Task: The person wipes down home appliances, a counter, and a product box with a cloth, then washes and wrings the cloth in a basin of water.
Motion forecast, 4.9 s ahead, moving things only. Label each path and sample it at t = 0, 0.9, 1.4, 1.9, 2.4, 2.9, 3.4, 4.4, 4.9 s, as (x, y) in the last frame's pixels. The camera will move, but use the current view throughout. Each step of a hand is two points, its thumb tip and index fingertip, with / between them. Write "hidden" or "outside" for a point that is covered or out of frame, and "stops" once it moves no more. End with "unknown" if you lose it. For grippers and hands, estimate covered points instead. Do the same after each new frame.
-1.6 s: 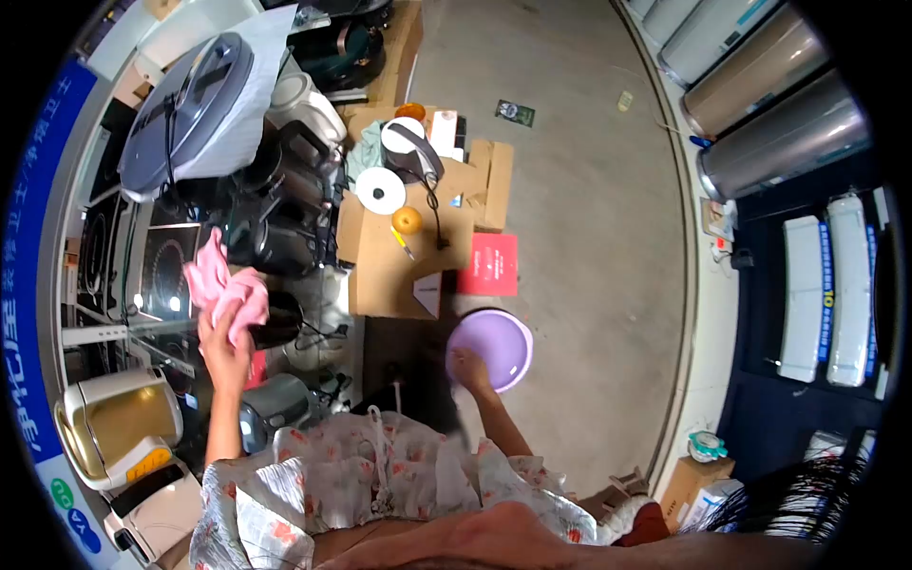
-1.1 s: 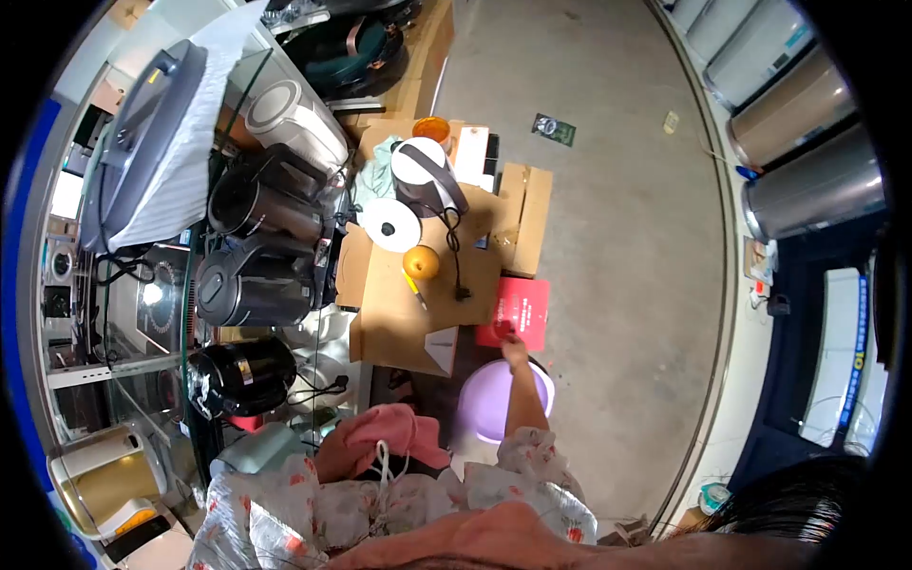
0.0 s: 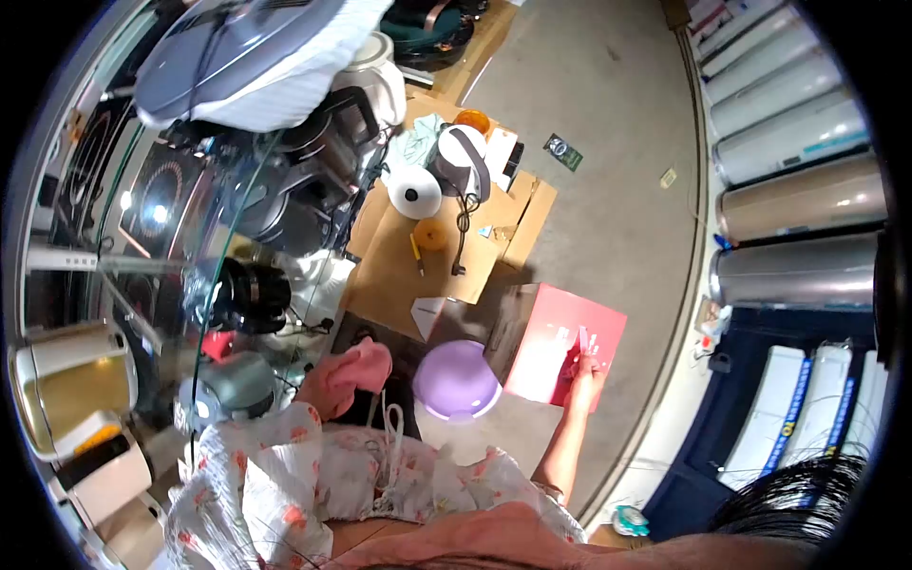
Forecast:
pink cloth: (356, 370) (164, 446) (139, 479) hidden (80, 416) (77, 388) (130, 371) hidden hidden
red product box with handle: (556, 346) (165, 533) (71, 393) (58, 405) (44, 369) (50, 340) (59, 332) (61, 333) (35, 359)
left hand: (353, 393)/(357, 362) (178, 459)/(150, 428) (155, 501)/(136, 476) unknown

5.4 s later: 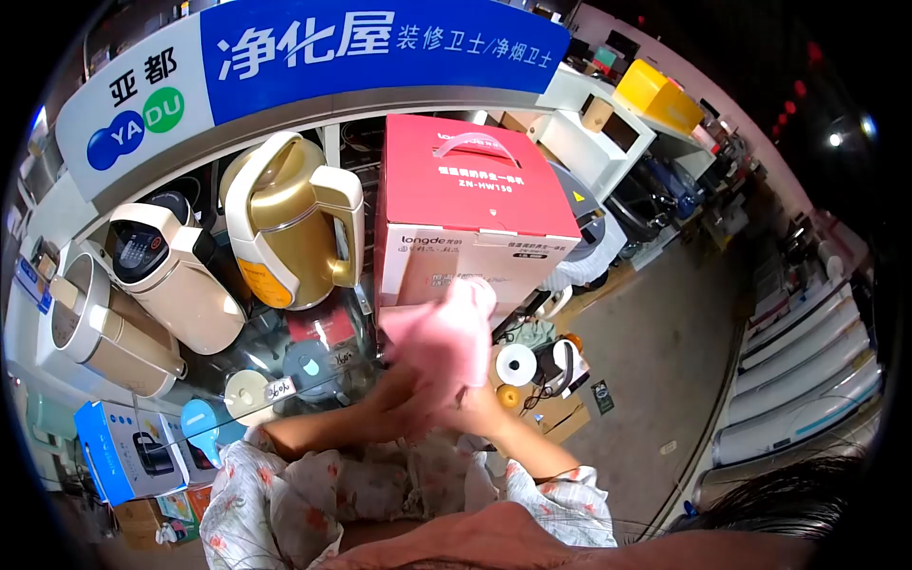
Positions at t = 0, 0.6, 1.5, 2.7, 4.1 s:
pink cloth: (445, 339) (594, 294) (491, 331) (430, 430) (452, 213)
red product box with handle: (470, 221) (468, 232) (451, 221) (448, 226) (468, 227)
left hand: (433, 393)/(448, 373) (474, 166)/(470, 114) (457, 141)/(453, 123) (451, 123)/(448, 114) (454, 123)/(449, 121)
right hand: (427, 387)/(459, 311) (581, 300)/(587, 269) (499, 339)/(513, 322) (446, 405)/(422, 401) (411, 245)/(453, 206)

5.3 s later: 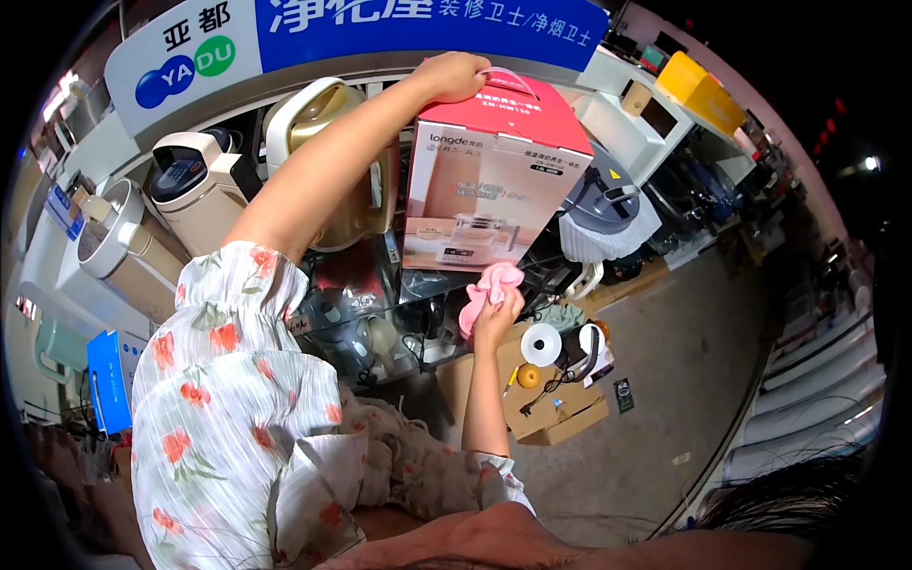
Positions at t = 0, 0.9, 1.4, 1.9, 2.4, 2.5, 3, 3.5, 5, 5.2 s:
pink cloth: (489, 292) (421, 289) (563, 221) (503, 281) (468, 351) (467, 348) (455, 354) (437, 347) (446, 195) (442, 271)
red product box with handle: (487, 174) (491, 172) (490, 171) (491, 169) (488, 165) (488, 165) (488, 165) (488, 165) (470, 142) (465, 154)
left hand: (485, 75)/(484, 73) (483, 75)/(482, 74) (485, 76)/(481, 76) (484, 75)/(484, 76) (469, 115)/(483, 90) (456, 290)/(475, 272) (421, 392)/(427, 357) (421, 342)/(431, 321) (407, 85)/(446, 104) (400, 84)/(442, 106)
right hand: (491, 294)/(501, 284) (428, 274)/(434, 271) (563, 221)/(583, 212) (494, 279)/(509, 264) (482, 338)/(483, 325) (484, 342)/(484, 324) (480, 357)/(477, 333) (495, 373)/(501, 347) (424, 213)/(419, 186) (438, 288)/(426, 268)

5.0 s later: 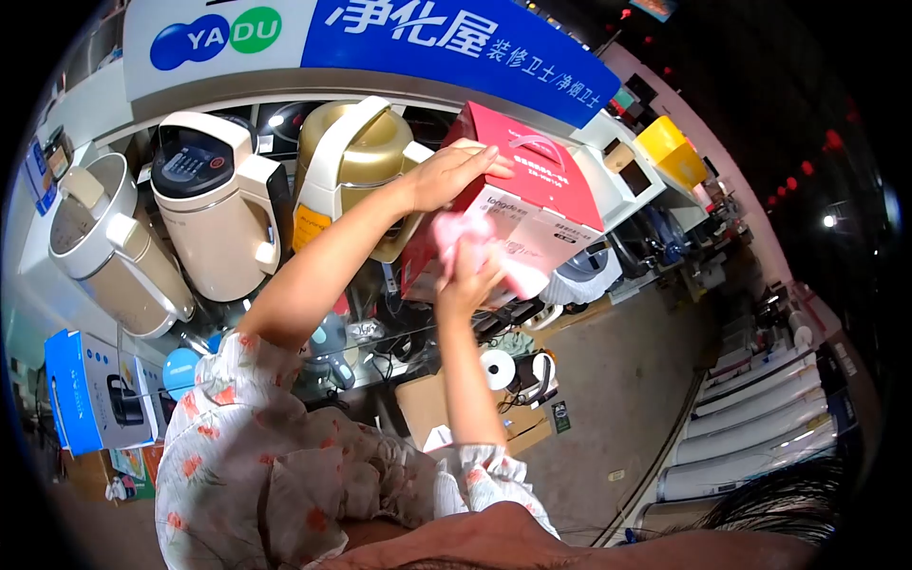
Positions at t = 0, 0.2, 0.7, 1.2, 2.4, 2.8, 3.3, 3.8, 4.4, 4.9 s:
pink cloth: (477, 248) (443, 308) (539, 285) (537, 317) (558, 239) (513, 297) (534, 257) (539, 295) (530, 316) (508, 328)
red product box with handle: (506, 202) (502, 214) (511, 222) (505, 234) (513, 228) (516, 231) (516, 230) (508, 227) (522, 243) (497, 232)
left hand: (494, 153)/(509, 173) (492, 152)/(509, 176) (507, 199)/(508, 179) (556, 168)/(526, 156) (539, 184)/(533, 151) (540, 185)/(534, 153) (543, 184)/(535, 152) (539, 184)/(529, 149) (554, 192)/(510, 163) (518, 150)/(496, 144)
right hand: (450, 259)/(457, 237) (437, 323)/(430, 304) (554, 265)/(548, 253) (548, 316)/(544, 303) (575, 232)/(552, 234) (526, 284)/(524, 283) (545, 253)/(534, 259) (542, 298)/(534, 292) (536, 308)/(539, 307) (538, 306)/(547, 297)

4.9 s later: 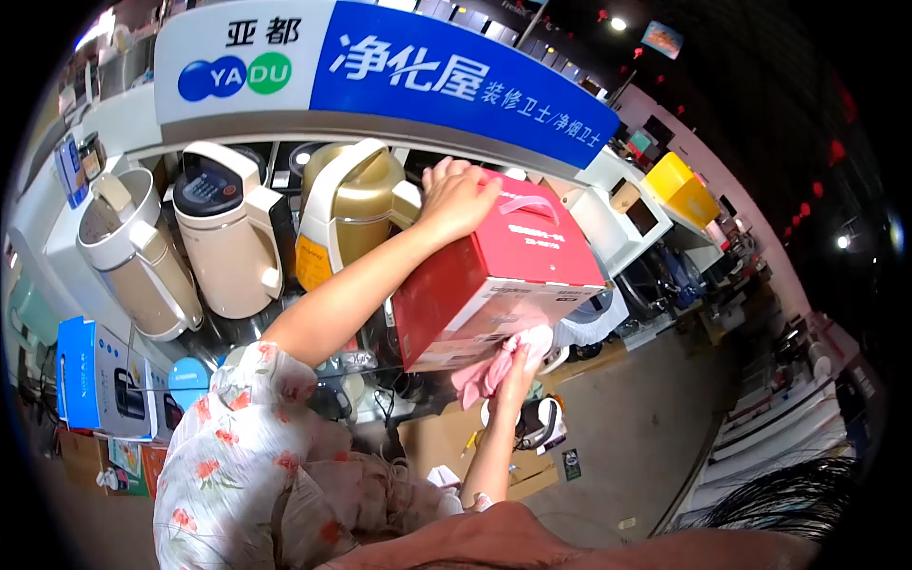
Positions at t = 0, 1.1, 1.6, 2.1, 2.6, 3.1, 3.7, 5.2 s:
pink cloth: (499, 365) (483, 328) (458, 385) (491, 413) (523, 444) (524, 420) (525, 381) (532, 335)
red product box with handle: (492, 271) (487, 270) (484, 278) (496, 305) (506, 326) (497, 289) (497, 284) (516, 272)
left hand: (499, 187)/(482, 183) (493, 225)/(491, 208) (485, 197)/(478, 204) (521, 230)/(500, 224) (512, 387)/(514, 333) (508, 294)/(513, 270) (496, 242)/(486, 202) (476, 212)/(492, 211)
right hand: (527, 343)/(540, 336) (480, 339)/(489, 320) (442, 370)/(480, 365) (479, 393)/(522, 388) (553, 414)/(572, 405) (555, 321)/(564, 316) (527, 358)/(559, 352) (499, 324)/(516, 304)

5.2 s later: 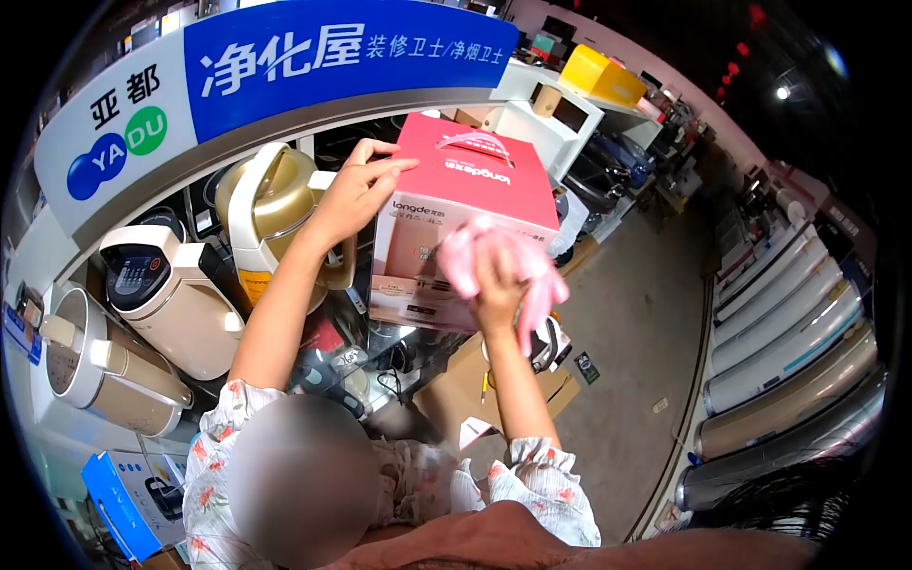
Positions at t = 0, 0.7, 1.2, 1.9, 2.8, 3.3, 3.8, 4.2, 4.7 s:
pink cloth: (502, 271) (528, 230) (452, 336) (459, 355) (490, 282) (420, 281) (433, 294) (354, 336) (474, 261)
red product box with handle: (462, 217) (449, 222) (456, 220) (439, 223) (429, 209) (422, 165) (402, 152) (402, 171) (402, 171)
left hand: (398, 173)/(415, 164) (398, 173)/(413, 164) (398, 172)/(413, 164) (453, 152)/(413, 146) (472, 208)/(443, 160) (433, 167)/(405, 128) (448, 204)/(415, 151) (344, 394)/(338, 375) (347, 419)/(344, 409)
right hand: (465, 271)/(475, 247) (487, 226)/(521, 198) (432, 333)/(424, 322) (456, 336)/(450, 330) (483, 275)/(491, 272) (404, 259)/(448, 232) (412, 259)/(443, 234) (327, 364)/(329, 349) (479, 269)/(484, 258)

